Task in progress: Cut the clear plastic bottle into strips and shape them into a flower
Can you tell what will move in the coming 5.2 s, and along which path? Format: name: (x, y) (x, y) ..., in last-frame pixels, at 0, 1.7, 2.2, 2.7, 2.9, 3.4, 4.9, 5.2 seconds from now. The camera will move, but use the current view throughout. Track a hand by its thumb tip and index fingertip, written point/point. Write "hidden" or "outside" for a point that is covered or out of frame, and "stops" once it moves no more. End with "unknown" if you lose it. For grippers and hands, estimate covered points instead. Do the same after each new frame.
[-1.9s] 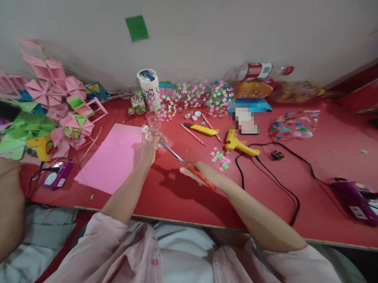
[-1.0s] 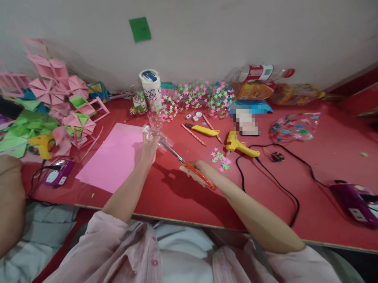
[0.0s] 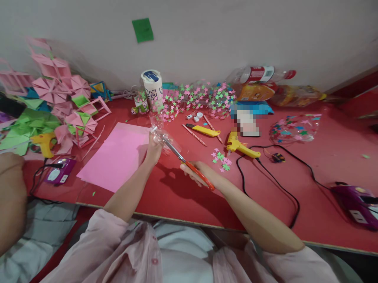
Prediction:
orange-handled scissors: (186, 163) (187, 162) (188, 162) (187, 161) (190, 158) (198, 157) (190, 161) (189, 163)
left hand: (165, 138)/(157, 129) (168, 142)/(163, 134) (167, 141)/(161, 132) (164, 137)/(157, 128) (163, 136)/(159, 128) unknown
right hand: (177, 167)/(187, 175) (177, 163)/(188, 174) (176, 165)/(190, 174) (177, 166)/(188, 176) (179, 163)/(192, 172) (187, 163)/(201, 170) (181, 169)/(193, 175) (179, 170)/(192, 176)

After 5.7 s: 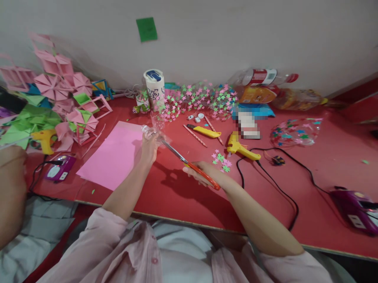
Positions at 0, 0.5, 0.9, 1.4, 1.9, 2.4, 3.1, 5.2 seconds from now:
clear plastic bottle piece: (155, 135) (155, 135) (153, 134) (155, 135) (158, 136) (158, 136) (161, 137) (163, 138)
left hand: (159, 132)/(154, 130) (160, 133)/(154, 130) (159, 133)/(153, 129) (161, 134)/(155, 129) (163, 135)/(156, 130) (163, 135)/(157, 131) (166, 137)/(159, 130) (166, 139)/(160, 129)

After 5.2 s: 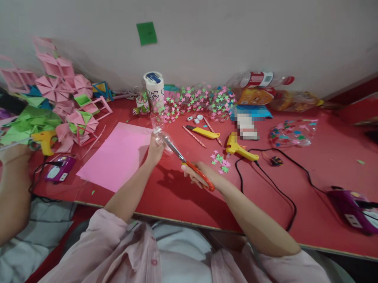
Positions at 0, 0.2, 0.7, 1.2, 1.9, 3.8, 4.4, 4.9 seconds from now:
clear plastic bottle piece: (162, 139) (159, 138) (164, 139) (163, 140) (153, 137) hidden (155, 135) hidden
left hand: (166, 140)/(159, 130) (164, 138)/(157, 127) (165, 135)/(162, 134) (166, 139)/(162, 134) (156, 133)/(153, 131) unknown
right hand: (176, 167)/(186, 177) (177, 163)/(190, 172) (180, 160)/(191, 170) (179, 159)/(191, 170) (182, 170)/(193, 176) (178, 167)/(189, 175) stops

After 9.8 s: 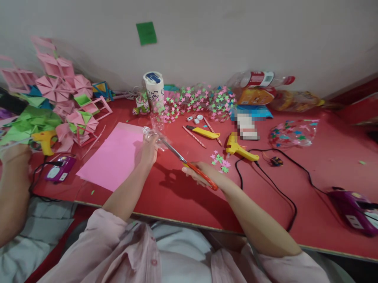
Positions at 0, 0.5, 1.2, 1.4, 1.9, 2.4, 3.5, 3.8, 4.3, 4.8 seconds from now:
clear plastic bottle piece: (154, 138) (153, 138) (154, 137) (154, 137) (152, 136) (154, 135) (159, 137) (161, 139) stops
left hand: (159, 133)/(155, 132) (156, 133)/(152, 131) (158, 132)/(153, 131) (158, 133)/(153, 131) (156, 132)/(151, 130) (158, 132)/(152, 128) (164, 136)/(157, 132) stops
right hand: (178, 171)/(189, 177) (178, 171)/(189, 177) (178, 171)/(189, 176) (178, 168)/(189, 176) (177, 168)/(189, 176) (175, 166)/(187, 176) (175, 164)/(185, 176) (176, 163)/(184, 176) (177, 164)/(187, 176) (179, 164)/(189, 177)

